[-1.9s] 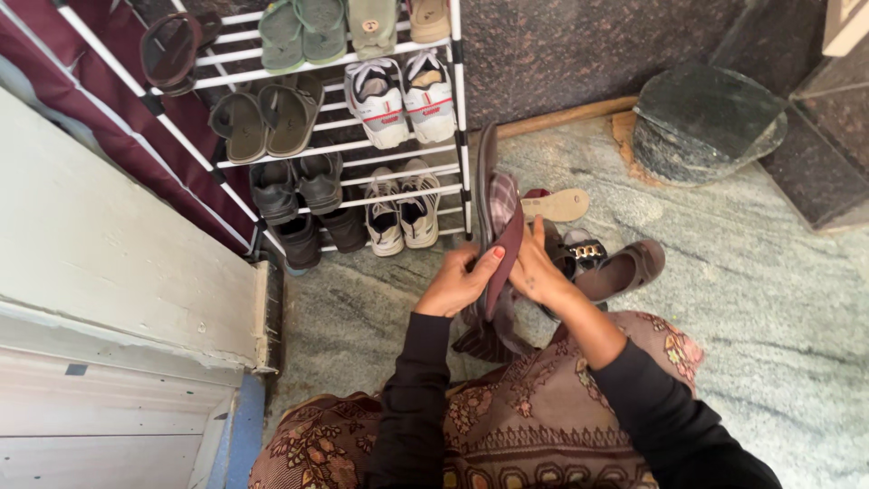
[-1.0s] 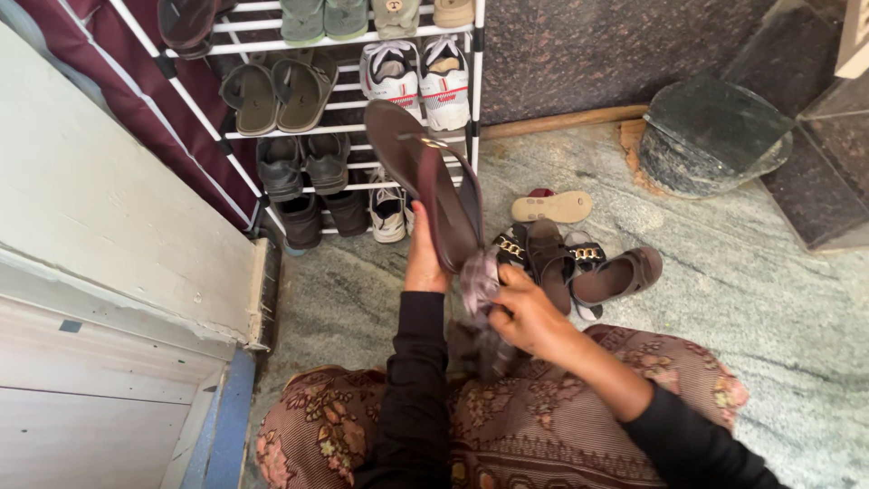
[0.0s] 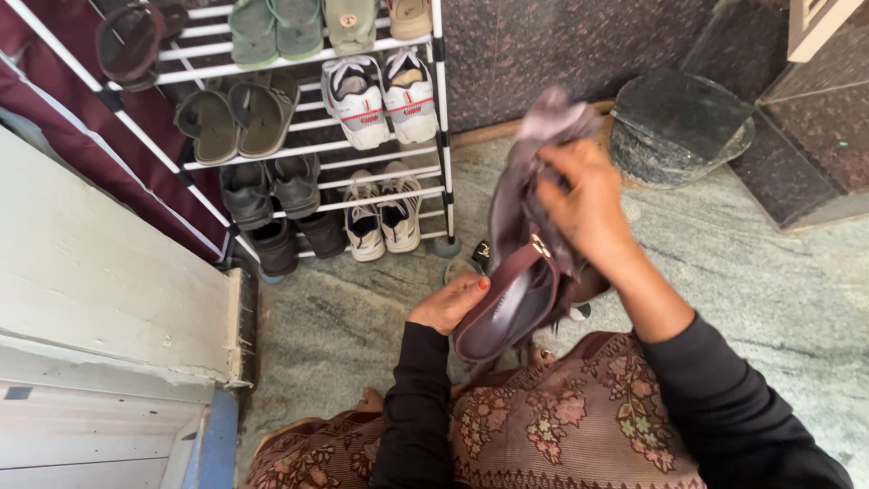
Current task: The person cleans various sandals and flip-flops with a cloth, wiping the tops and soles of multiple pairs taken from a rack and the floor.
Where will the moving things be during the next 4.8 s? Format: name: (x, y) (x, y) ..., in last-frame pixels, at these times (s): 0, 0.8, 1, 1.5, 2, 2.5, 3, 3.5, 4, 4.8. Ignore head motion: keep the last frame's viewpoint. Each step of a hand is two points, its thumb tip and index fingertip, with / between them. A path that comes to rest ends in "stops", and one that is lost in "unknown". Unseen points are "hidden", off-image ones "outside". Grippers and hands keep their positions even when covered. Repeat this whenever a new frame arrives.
maroon thong sandal with gold buckle: (513, 265) (479, 248) (459, 229) (417, 206) (398, 185) (500, 205) (455, 174) (505, 234) (386, 201) (485, 183)
purple checked cloth: (554, 143) (564, 175) (565, 175) (469, 227) (498, 227) (527, 237) (487, 258) (562, 222) (471, 261) (495, 298)
left hand: (479, 284)/(483, 298) (432, 285)/(451, 284) (420, 271)/(444, 265) (403, 246)/(443, 220) (423, 224)/(430, 219) (502, 263)/(475, 230) (462, 245)/(437, 208) (496, 268)/(491, 244) (383, 234)/(425, 214) (475, 232)/(490, 250)
right hand: (537, 187)/(533, 157) (578, 137)/(583, 117) (577, 149)/(585, 138) (462, 238)/(465, 214) (501, 209)/(502, 205) (544, 166)/(558, 148) (477, 228)/(484, 210) (608, 136)/(605, 120) (466, 252)/(462, 240) (505, 236)/(511, 227)

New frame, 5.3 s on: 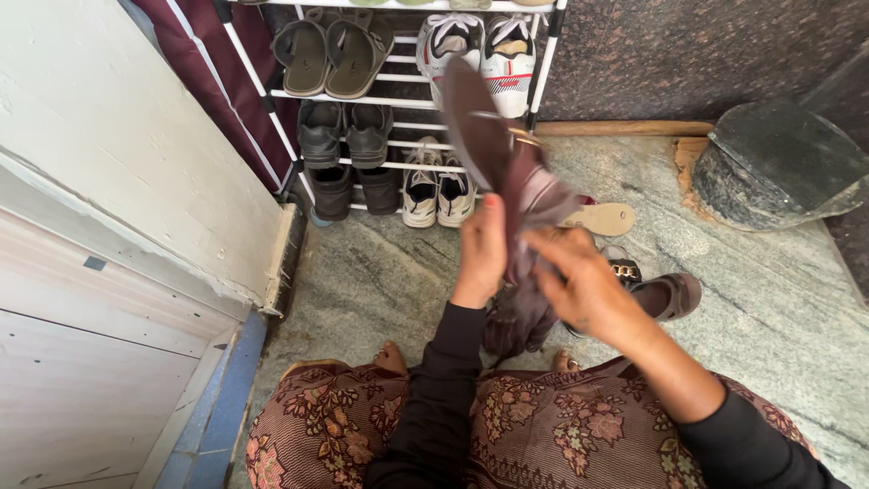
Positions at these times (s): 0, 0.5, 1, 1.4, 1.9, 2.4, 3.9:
maroon thong sandal with gold buckle: (492, 152) (535, 156) (460, 156) (435, 180) (537, 264) (530, 251) (538, 177)
purple checked cloth: (530, 258) (544, 267) (505, 283) (580, 251) (640, 173) (617, 201) (544, 267)
left hand: (487, 196)/(513, 219) (523, 214)/(522, 235) (443, 197)/(486, 194) (410, 206)/(454, 216) (506, 273)/(497, 304) (496, 258)/(504, 296) (516, 213)/(522, 206)
right hand: (543, 270)/(527, 241) (561, 269)/(555, 263) (545, 297)/(516, 292) (610, 233)/(602, 221) (618, 203)/(618, 185) (611, 205)/(607, 182) (549, 248)/(549, 234)

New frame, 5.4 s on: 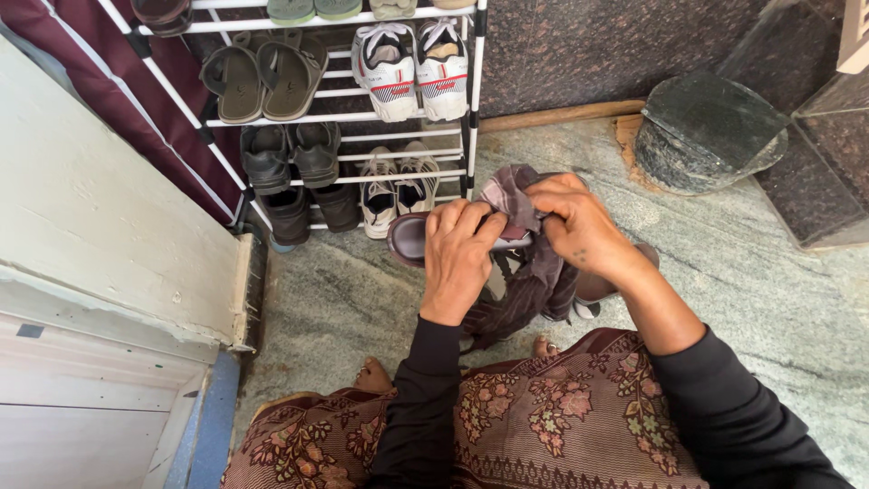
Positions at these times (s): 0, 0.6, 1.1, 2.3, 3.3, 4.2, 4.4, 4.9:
maroon thong sandal with gold buckle: (441, 234) (457, 190) (501, 202) (478, 192) (450, 192) (480, 162) (477, 141) (324, 45)
purple checked cloth: (527, 251) (522, 242) (501, 243) (501, 285) (487, 279) (507, 272) (501, 265) (501, 244)
left hand: (482, 235)/(500, 215) (458, 209)/(453, 206) (500, 230)/(493, 232) (478, 218)/(471, 212) (454, 204)/(456, 203) (480, 224)/(468, 223) (472, 224)/(471, 220) (334, 135)/(345, 144)
right hand: (553, 220)/(531, 209) (552, 220)/(538, 201) (521, 226)/(513, 190) (523, 250)/(517, 238) (497, 254)/(494, 244) (519, 203)/(527, 229) (513, 198)/(532, 231) (503, 206)/(511, 197)

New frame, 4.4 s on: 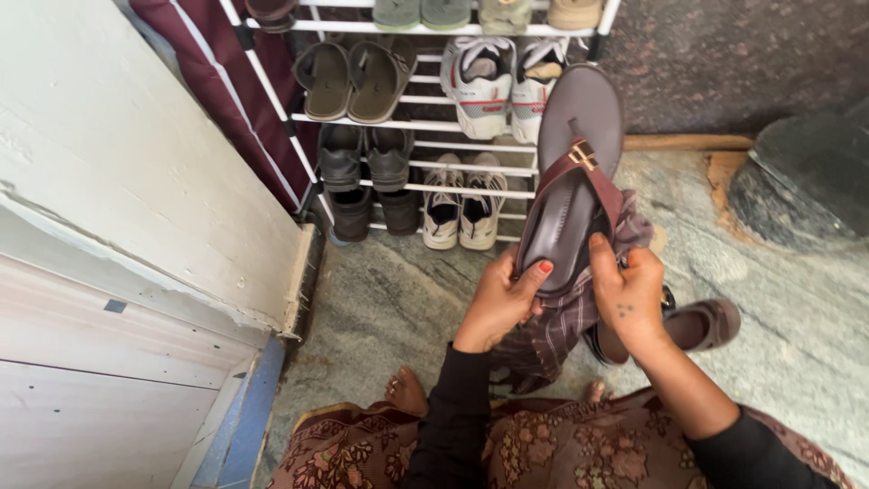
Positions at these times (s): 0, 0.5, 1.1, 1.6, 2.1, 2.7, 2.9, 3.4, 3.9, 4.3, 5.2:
maroon thong sandal with gold buckle: (573, 179) (428, 59) outside outside stops
purple checked cloth: (570, 310) (576, 289) (588, 292) (589, 280) (607, 261) (614, 266) (608, 279) (729, 236) (701, 235) (685, 238) (663, 246)
beige flip-flop with grey straps: hidden (520, 295) (520, 295) (520, 295) (520, 295) (520, 295) (520, 295) (520, 295) (520, 295) (542, 302) (568, 228)
left hand: (550, 265)/(545, 257) (415, 149)/(423, 159) outside/(321, 19) (339, 63)/(328, 51) (506, 259)/(502, 258) (529, 303)/(513, 300) (529, 303)/(514, 302) (525, 318)/(513, 323) (534, 312)/(524, 322) (530, 305)/(521, 316) (527, 216)/(525, 215)
right hand: (596, 240)/(611, 279) (585, 249)/(595, 240) (601, 267)/(613, 253) (613, 245)/(631, 249) (642, 224)/(649, 220) (648, 229)/(669, 220) (637, 242)/(661, 244) (841, 227)/outside (761, 205)/(808, 195) (738, 207)/(782, 193) (697, 197)/(727, 169)

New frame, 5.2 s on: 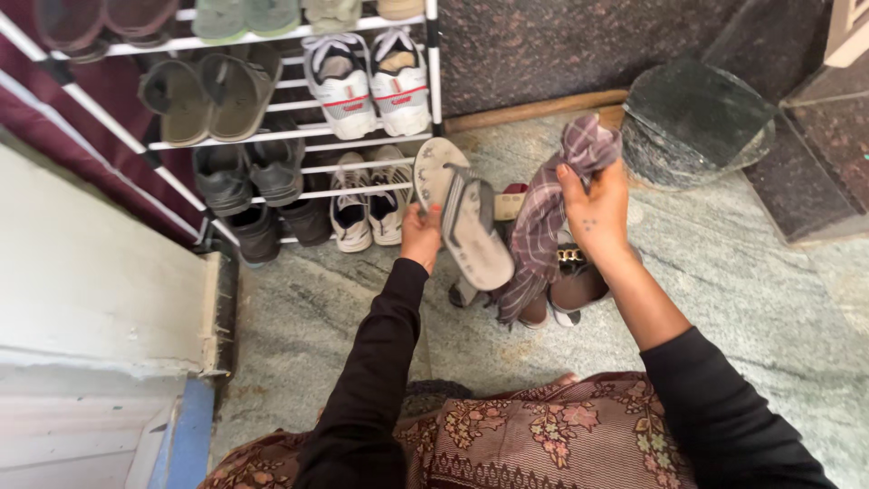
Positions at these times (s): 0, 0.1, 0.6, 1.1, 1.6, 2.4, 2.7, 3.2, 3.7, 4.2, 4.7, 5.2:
purple checked cloth: (543, 217) (543, 213) (452, 198) (438, 221) (462, 258) (519, 282) (497, 319) (477, 284) (440, 234) (497, 289) (492, 270) (444, 293)
beige flip-flop with grey straps: (462, 213) (465, 210) (452, 231) (446, 249) (436, 232) (480, 247) (455, 236) (442, 217) (433, 227) (448, 293) (445, 276) (362, 211)
left hand: (433, 205)/(433, 204) (438, 207)/(438, 202) (436, 231)/(436, 209) (437, 243)/(441, 215) (434, 238)/(435, 221) (466, 247)/(466, 220) (455, 244)/(461, 221) (440, 233)/(441, 208) (443, 245)/(443, 210) (455, 258)/(464, 231) (447, 250)/(452, 224) (386, 227)/(384, 207)
right hand: (563, 167)/(583, 136) (554, 162)/(572, 130) (469, 230)/(452, 215) (455, 238)/(439, 219) (456, 232)/(454, 223) (549, 171)/(545, 159) (469, 236)/(459, 204) (486, 199)/(478, 185) (444, 256)/(428, 230) (508, 205)/(495, 179) (488, 208)/(472, 185) (442, 265)/(424, 244)

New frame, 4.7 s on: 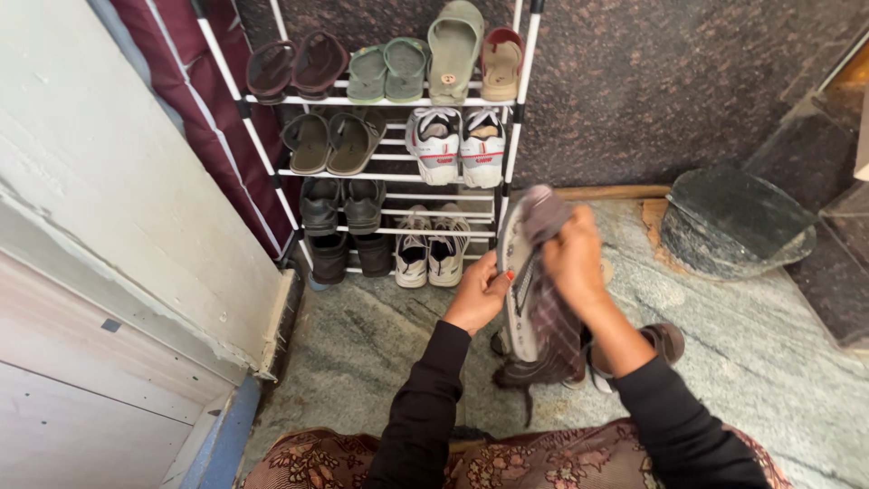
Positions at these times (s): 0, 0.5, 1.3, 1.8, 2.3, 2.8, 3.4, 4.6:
purple checked cloth: (547, 292) (502, 310) (529, 240) (557, 218) (513, 239) (519, 246) (538, 338) (518, 282)
beige flip-flop with grey straps: (519, 276) (459, 222) (516, 266) (521, 249) (512, 235) (517, 237) (527, 224) (486, 234)
left hand: (509, 274)/(515, 254) (459, 250)/(460, 234) (501, 266)/(504, 243) (507, 260)/(496, 230) (485, 252)/(482, 231) (496, 260)/(480, 232) (515, 263)/(494, 236) (450, 241)/(458, 229)
right hand: (549, 241)/(538, 221) (503, 286)/(490, 266) (522, 246)/(529, 221) (554, 232)/(562, 200) (525, 248)/(520, 229) (525, 257)/(524, 247) (538, 258)/(548, 255) (532, 243)/(532, 235)

